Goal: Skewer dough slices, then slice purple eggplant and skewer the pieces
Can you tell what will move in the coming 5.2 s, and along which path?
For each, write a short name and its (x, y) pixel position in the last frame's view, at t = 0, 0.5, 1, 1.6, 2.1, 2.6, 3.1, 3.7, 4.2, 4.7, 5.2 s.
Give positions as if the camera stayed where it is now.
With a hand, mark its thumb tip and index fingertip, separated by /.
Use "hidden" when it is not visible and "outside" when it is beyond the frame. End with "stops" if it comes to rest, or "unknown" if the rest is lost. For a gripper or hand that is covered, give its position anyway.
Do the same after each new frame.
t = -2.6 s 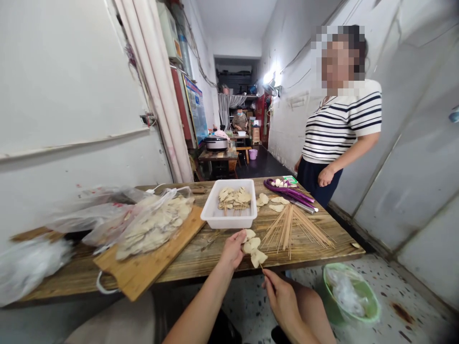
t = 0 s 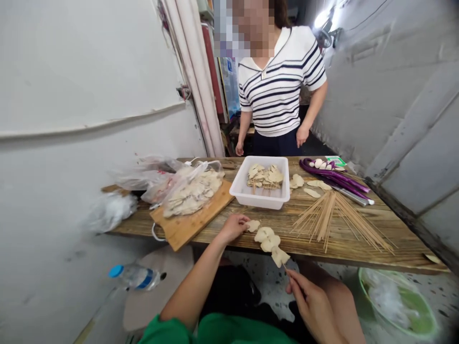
wooden skewer with dough slices: (273, 247) (267, 253) (267, 253) (265, 250) (264, 248) (263, 245) (266, 245) (266, 245) (268, 249) (263, 246) (266, 242)
left hand: (251, 227)/(252, 224) (251, 225)/(252, 222) (250, 226)/(252, 222) (251, 228)/(253, 223) (252, 228)/(254, 220) (252, 228)/(253, 218) (256, 222)/(252, 220) (257, 221)/(251, 219) stops
right hand: (292, 282)/(285, 274) (285, 284)/(277, 278) (284, 283)/(275, 278) (281, 280)/(274, 275) (280, 280)/(274, 274) (278, 276)/(272, 270) (282, 279)/(275, 271) (285, 282)/(277, 269) (287, 286)/(279, 272) (284, 282)/(277, 271) (284, 276)/(278, 266)

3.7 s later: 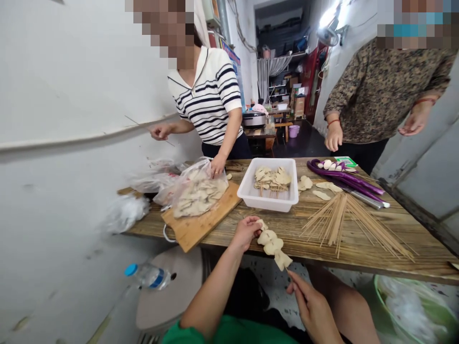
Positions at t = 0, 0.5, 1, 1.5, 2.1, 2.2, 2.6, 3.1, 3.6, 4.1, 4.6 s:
wooden skewer with dough slices: (275, 247) (277, 251) (272, 248) (275, 244) (278, 241) (277, 240) (278, 240) (280, 239) (278, 237) stops
pale dough slice: (262, 226) (261, 226) (261, 223) (263, 221) (268, 221) (264, 222) (271, 219) (275, 219) hidden hidden hidden
left hand: (264, 223)/(259, 220) (263, 223)/(258, 220) (261, 223)/(259, 220) (263, 220)/(261, 219) (266, 216)/(266, 217) (262, 211)/(265, 215) (268, 215)/(273, 215) (275, 221)/(278, 217) (278, 237)/(280, 220) stops
right hand: (295, 286)/(286, 272) (297, 290)/(288, 276) (294, 286)/(286, 274) (294, 279)/(287, 269) (296, 276)/(290, 266) (297, 276)/(290, 266) (297, 277)/(289, 267) (296, 274)/(288, 264) (290, 267)/(283, 256) (292, 273)/(281, 256) (290, 265)/(280, 253)

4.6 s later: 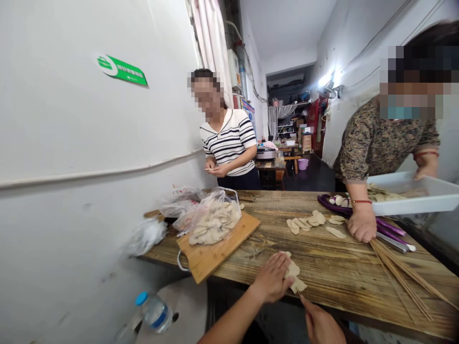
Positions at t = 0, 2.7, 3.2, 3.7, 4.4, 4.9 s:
right hand: (308, 313)/(296, 297) (330, 192)/(331, 189) (333, 190)/(336, 188) (350, 233)/(350, 236) (345, 270)/(346, 267) (339, 236)/(337, 238)

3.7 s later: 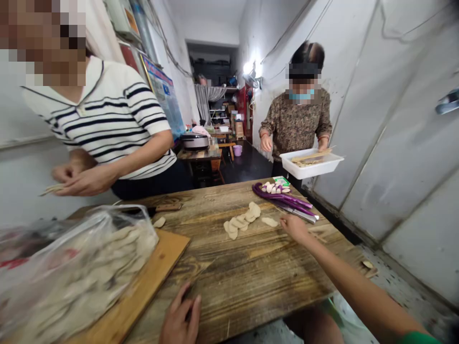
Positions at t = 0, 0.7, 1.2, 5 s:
left hand: (199, 306)/(198, 310) (84, 335)/(87, 307) (173, 259)/(174, 249) (88, 227)/(81, 225)
right hand: (281, 221)/(280, 223) (281, 264)/(281, 257) (272, 226)/(271, 227) (120, 237)/(119, 231)

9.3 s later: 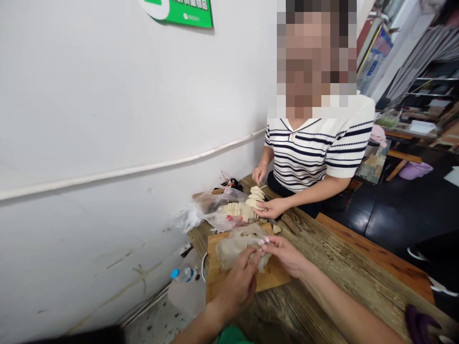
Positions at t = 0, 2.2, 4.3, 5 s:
clear plastic bag of dough slices: (242, 247) outside stops
bunch of long purple eggplants: (416, 327) (416, 327) outside outside
left hand: (251, 273)/(262, 250) outside outside unknown
right hand: (262, 246)/(260, 248) outside outside outside

